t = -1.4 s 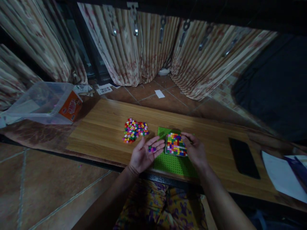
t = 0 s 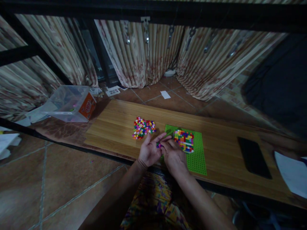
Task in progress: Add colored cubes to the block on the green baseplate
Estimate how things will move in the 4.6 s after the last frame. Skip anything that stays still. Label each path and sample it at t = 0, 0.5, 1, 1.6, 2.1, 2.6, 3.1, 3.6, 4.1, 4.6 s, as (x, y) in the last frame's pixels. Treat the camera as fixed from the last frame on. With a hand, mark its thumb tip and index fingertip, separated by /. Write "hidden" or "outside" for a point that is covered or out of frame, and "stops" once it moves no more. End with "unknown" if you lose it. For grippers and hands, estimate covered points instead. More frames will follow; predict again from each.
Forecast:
right hand: (163, 147)/(158, 143) (170, 148)/(168, 147) (192, 139)/(190, 137) (188, 136)/(186, 134) (192, 133)/(190, 130) (188, 133)/(186, 131) (189, 135)/(187, 131) (160, 147)/(157, 144) (163, 144)/(160, 143) (188, 136)/(187, 135)

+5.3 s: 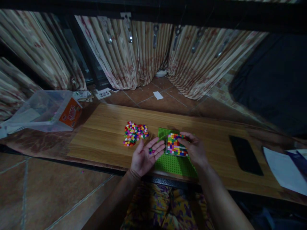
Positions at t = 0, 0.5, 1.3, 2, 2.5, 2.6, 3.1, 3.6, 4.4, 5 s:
small red cube: (153, 151) (153, 151) (165, 149) (178, 147) hidden hidden hidden hidden hidden hidden
right hand: (178, 138)/(179, 133) (178, 139)/(180, 133) (154, 154)/(151, 150) (181, 150)/(180, 147) (184, 143)/(183, 139) (183, 142)/(180, 138) (178, 140)/(174, 138) (177, 139)/(177, 135) (177, 136)/(176, 133) (163, 150)/(157, 146)

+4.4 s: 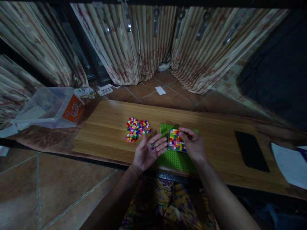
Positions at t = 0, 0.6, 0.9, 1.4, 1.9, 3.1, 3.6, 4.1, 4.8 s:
small green cube: (153, 145) (152, 145) (158, 144) (169, 140) hidden hidden hidden hidden hidden
right hand: (179, 132)/(178, 129) (164, 146)/(158, 142) (153, 148)/(150, 147) (173, 145)/(170, 141) (182, 137)/(177, 134) (181, 130)/(180, 127) (176, 132)/(175, 130) (177, 132)/(175, 129) (151, 153)/(148, 151)

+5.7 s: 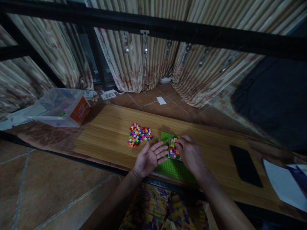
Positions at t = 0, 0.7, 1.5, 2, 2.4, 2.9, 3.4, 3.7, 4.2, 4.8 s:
pile of colored cubes: (139, 134) (139, 134) (139, 134) (136, 133) (138, 140) (142, 136) (142, 136) (141, 137) stops
left hand: (150, 142)/(164, 143) (151, 144)/(163, 143) (113, 143)/(120, 139) (133, 129)/(134, 123) (141, 132)/(144, 128) (141, 131)/(142, 132) (140, 131)/(141, 133) (140, 131)/(141, 134) (139, 131)/(140, 133) (137, 133)/(141, 135)
right hand: (177, 143)/(175, 145) (175, 142)/(174, 139) (150, 144)/(154, 134) (136, 134)/(139, 124) (139, 136)/(137, 131) (144, 135)/(142, 135) (144, 135)/(143, 135) (144, 135)/(143, 136) (143, 135)/(143, 136) (141, 136)/(144, 139)

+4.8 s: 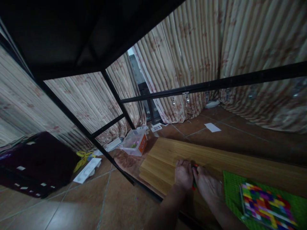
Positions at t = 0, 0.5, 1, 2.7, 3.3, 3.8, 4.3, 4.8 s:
handful of colored cubes: hidden hidden hidden hidden (194, 207) (190, 202) (193, 197) (196, 197)
left hand: (191, 166)/(195, 169) (193, 169)/(195, 171) (190, 166)/(194, 170) (186, 174)/(189, 170) (193, 192)/(196, 193) (188, 189)/(190, 187) (192, 186)/(195, 185) (197, 185)/(198, 183)
right hand: (196, 170)/(200, 174) (197, 172)/(199, 175) (194, 170)/(198, 173) (181, 170)/(179, 171) (219, 201)/(214, 176) (204, 185)/(202, 181) (209, 182)/(206, 183) (211, 182)/(208, 181)

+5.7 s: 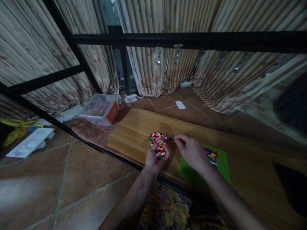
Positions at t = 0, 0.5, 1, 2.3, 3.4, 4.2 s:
handful of colored cubes: (160, 151) (152, 155) (149, 155) (154, 158) (146, 156) (151, 153)
left hand: (159, 143)/(161, 142) (151, 147)/(153, 146) (148, 149)/(150, 147) (155, 149)/(157, 150) (144, 150)/(147, 149) (149, 147)/(152, 144)
right hand: (176, 140)/(172, 141) (174, 156)/(176, 143) (169, 147)/(167, 138) (156, 155)/(153, 154) (159, 148)/(157, 147) (163, 142)/(164, 144)

